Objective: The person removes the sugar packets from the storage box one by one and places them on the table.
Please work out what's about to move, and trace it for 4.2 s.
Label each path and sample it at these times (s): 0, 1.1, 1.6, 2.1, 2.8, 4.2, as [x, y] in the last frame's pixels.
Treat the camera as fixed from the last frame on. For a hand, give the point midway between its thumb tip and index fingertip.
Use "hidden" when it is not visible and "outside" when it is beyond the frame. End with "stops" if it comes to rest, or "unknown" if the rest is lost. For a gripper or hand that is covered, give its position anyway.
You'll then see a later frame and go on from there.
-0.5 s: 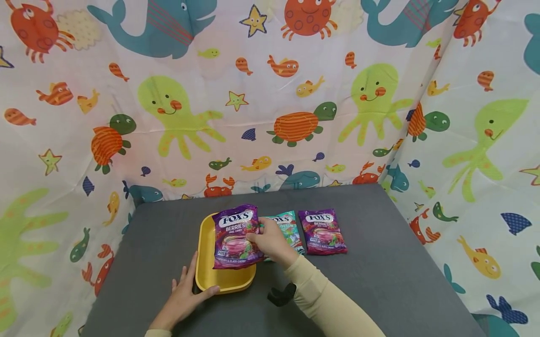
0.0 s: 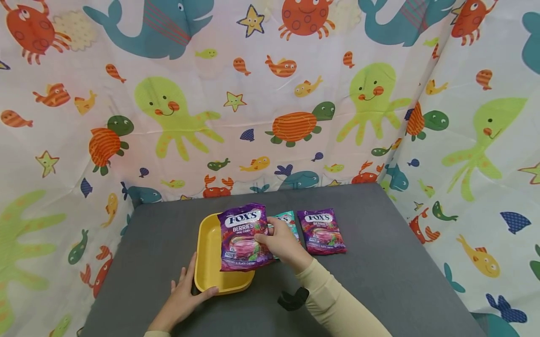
purple Fox's Berries candy packet: [245, 238] [268, 249] [272, 255] [277, 267] [285, 280] [290, 294]
right hand: [260, 225] [282, 235] [286, 242] [293, 253] [298, 267] [305, 286]

